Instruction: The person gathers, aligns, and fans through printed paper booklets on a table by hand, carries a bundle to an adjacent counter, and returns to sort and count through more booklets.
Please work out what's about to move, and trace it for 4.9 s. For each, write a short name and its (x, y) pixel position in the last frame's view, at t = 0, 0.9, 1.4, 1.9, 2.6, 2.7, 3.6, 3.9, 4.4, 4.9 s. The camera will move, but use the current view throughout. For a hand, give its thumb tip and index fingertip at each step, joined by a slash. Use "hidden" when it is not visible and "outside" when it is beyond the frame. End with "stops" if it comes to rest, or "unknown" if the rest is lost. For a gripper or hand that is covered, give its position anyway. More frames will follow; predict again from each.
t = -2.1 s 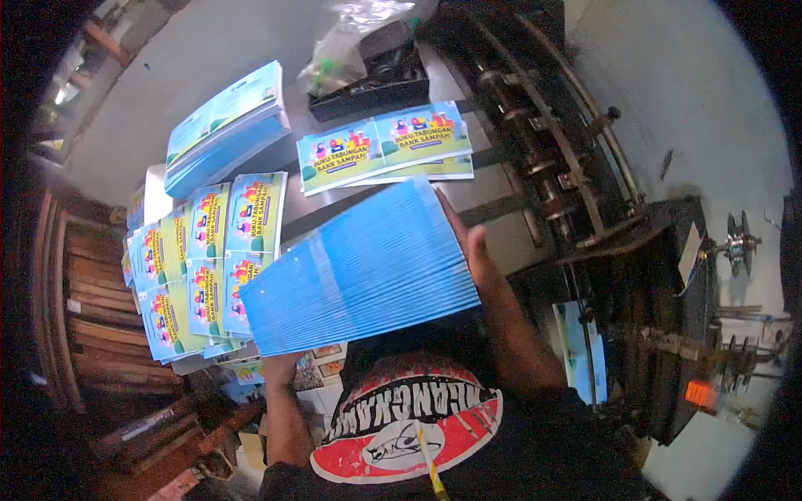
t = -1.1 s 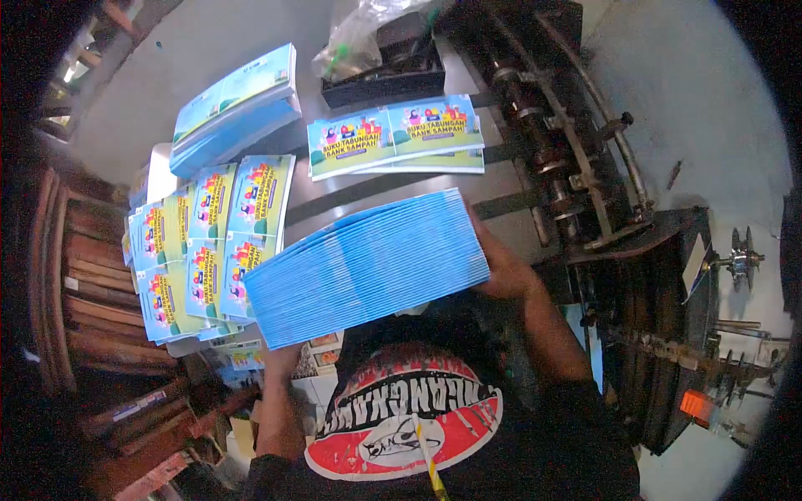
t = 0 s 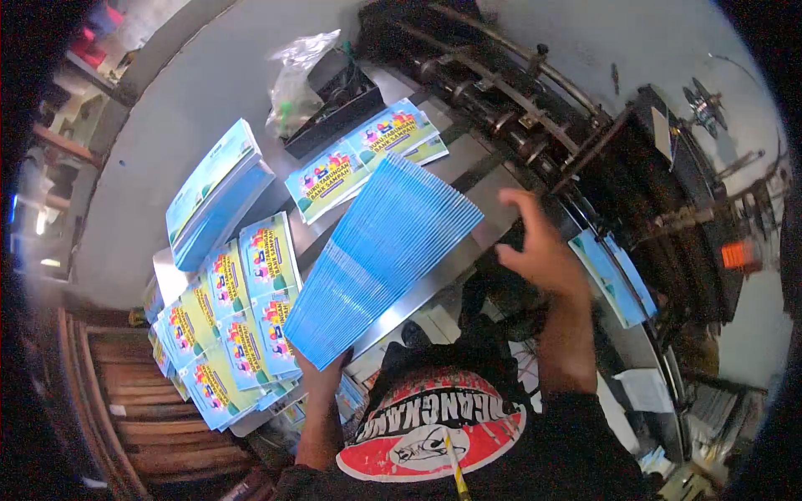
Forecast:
stack of blue booklets: (376, 257) (374, 261) (386, 272) (372, 281) (413, 231) (414, 229) (340, 221) (363, 234) (377, 252) (360, 265)
left hand: (347, 339)/(304, 320) (355, 348)/(307, 327) (372, 349)/(333, 331) (432, 386)/(428, 352) (450, 289)/(433, 264) (449, 292)/(438, 263) (345, 279)/(286, 240) (355, 296)/(326, 229) (363, 305)/(348, 231) (316, 347)/(262, 288)
right hand: (504, 247)/(506, 189) (486, 380)/(496, 352) (388, 325)/(430, 292) (418, 300)/(437, 261) (464, 234)/(477, 220) (464, 232)/(478, 218) (377, 331)/(360, 275) (453, 239)/(433, 135) (459, 246)/(426, 153) (461, 263)/(446, 175)

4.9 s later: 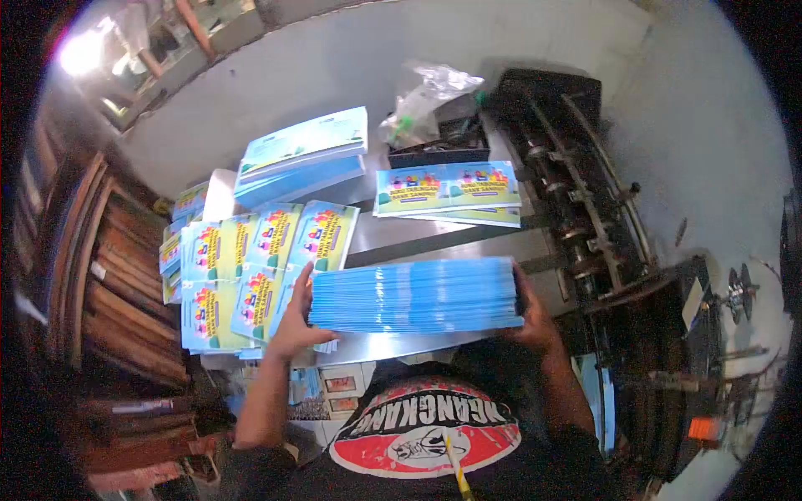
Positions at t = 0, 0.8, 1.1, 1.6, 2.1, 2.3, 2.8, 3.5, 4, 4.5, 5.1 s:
stack of blue booklets: (411, 296) (420, 307) (418, 311) (418, 310) (408, 305) (428, 296) (424, 297) (412, 301) (410, 304) (415, 311) (429, 302)
left hand: (338, 340)/(315, 265) (350, 355)/(328, 313) (345, 353)/(325, 323) (344, 357)/(326, 322) (342, 348)/(315, 305) (335, 349)/(310, 311) (341, 347)/(317, 313) (354, 350)/(308, 297) (354, 352)/(321, 301) (352, 340)/(333, 300) (349, 333)/(330, 299)
right hand: (489, 334)/(513, 260) (479, 342)/(510, 270) (476, 343)/(510, 270) (474, 338)/(509, 271) (491, 393)/(513, 315) (496, 383)/(511, 325) (505, 342)/(506, 323) (508, 343)/(533, 297) (433, 364)/(447, 289) (406, 336)/(385, 281) (479, 313)/(475, 264)

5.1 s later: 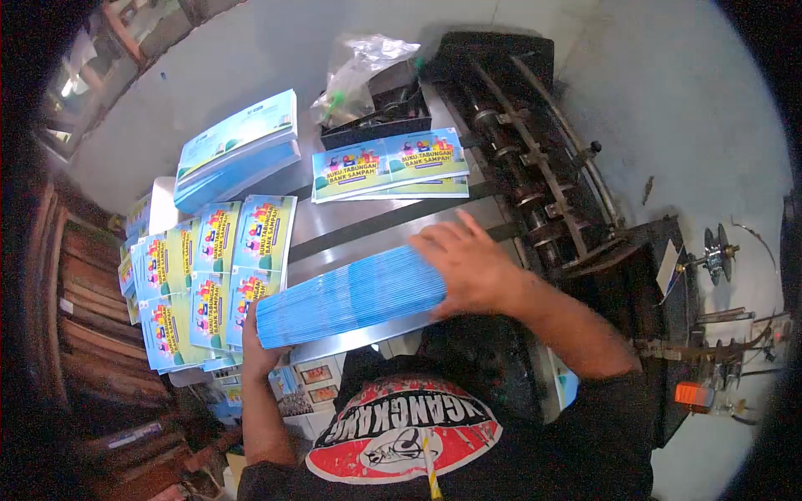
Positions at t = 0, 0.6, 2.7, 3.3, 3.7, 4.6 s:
stack of blue booklets: (373, 291) (364, 290) hidden (341, 305) (352, 290) (337, 271)
right hand: (428, 298)/(417, 245) (443, 311)/(454, 222) unknown

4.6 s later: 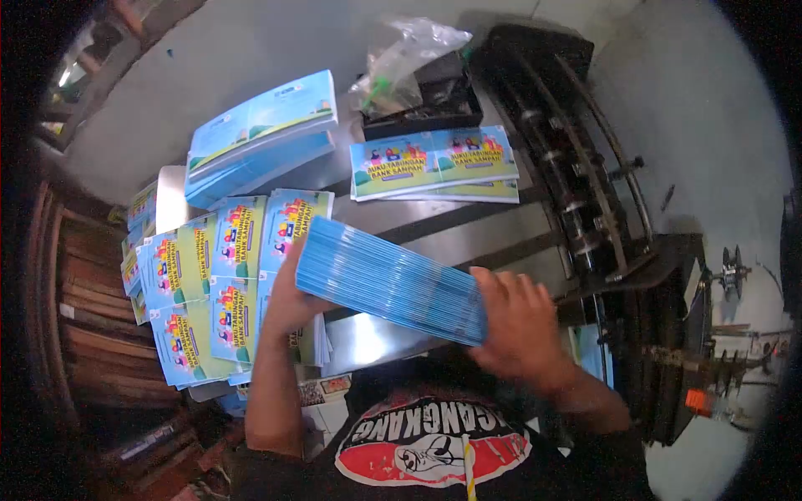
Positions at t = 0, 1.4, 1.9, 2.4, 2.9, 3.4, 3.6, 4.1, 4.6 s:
stack of blue booklets: (401, 288) (423, 246) (421, 242) (416, 241) (420, 241) (415, 242) (414, 242) (417, 242) (421, 239)
right hand: (470, 345)/(478, 271) (472, 332)/(452, 280) (465, 340)/(449, 286) (458, 341)/(443, 294) (463, 339)/(446, 291) (453, 349)/(443, 303) (454, 350)/(443, 303) (453, 345)/(445, 306) (453, 345)/(446, 299)

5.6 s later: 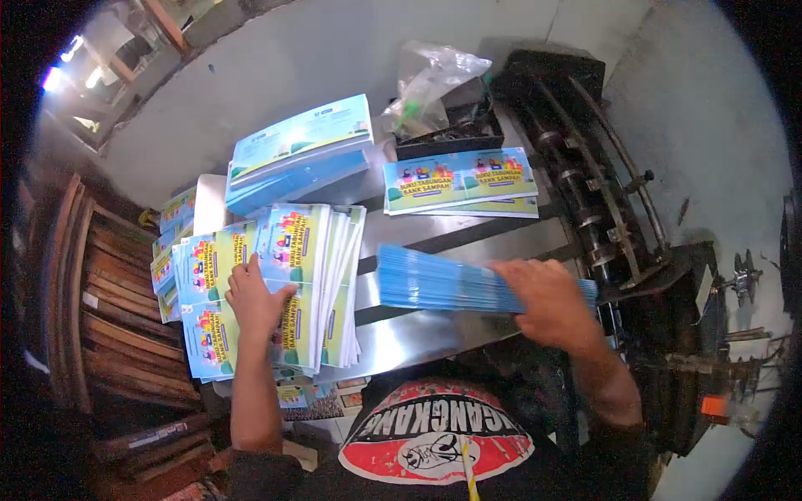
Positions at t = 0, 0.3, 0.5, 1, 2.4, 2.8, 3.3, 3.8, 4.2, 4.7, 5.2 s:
stack of blue booklets: (476, 283) (481, 292) (480, 293) (499, 292) outside outside outside outside outside outside outside
left hand: (291, 291)/(253, 259) (378, 319)/(350, 260) (410, 317)/(394, 279) (425, 333)/(384, 281) outside/(532, 495) outside/(536, 500) outside outside/(537, 499) outside outside outside
right hand: (523, 312)/(500, 263) (515, 309)/(495, 276) (545, 305)/(532, 268) (552, 318)/(581, 265) outside outside outside outside outside outside outside

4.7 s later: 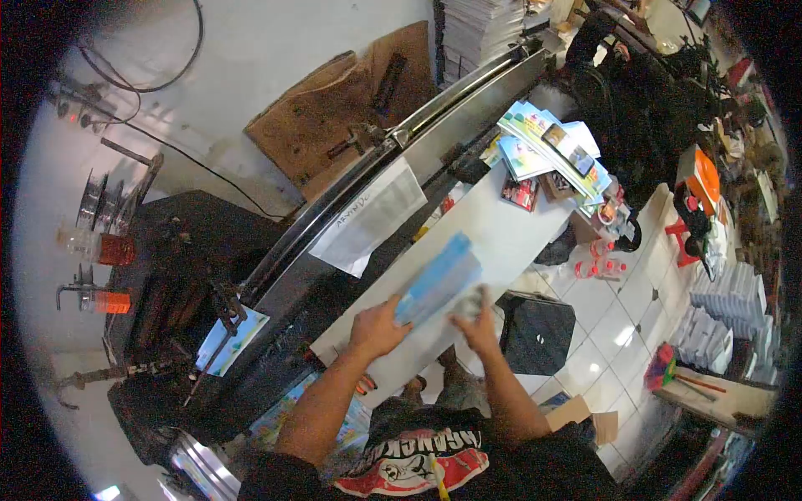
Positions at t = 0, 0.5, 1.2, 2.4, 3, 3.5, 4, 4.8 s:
stack of blue booklets: (429, 288) (423, 297) (417, 307) (423, 296) stops
left hand: (412, 329)/(397, 301) (413, 330)/(404, 295) (378, 341)/(349, 313) (415, 475)/(416, 477) (481, 500)/(480, 499) outside/(478, 499) outside/(480, 498) outside
right hand: (451, 318)/(474, 291) (462, 303)/(451, 273) (473, 298)/(472, 255) (488, 216)/(491, 198) (371, 431)/(355, 423) (444, 418)/(439, 399) (450, 421)/(453, 402) (375, 443)/(381, 431)

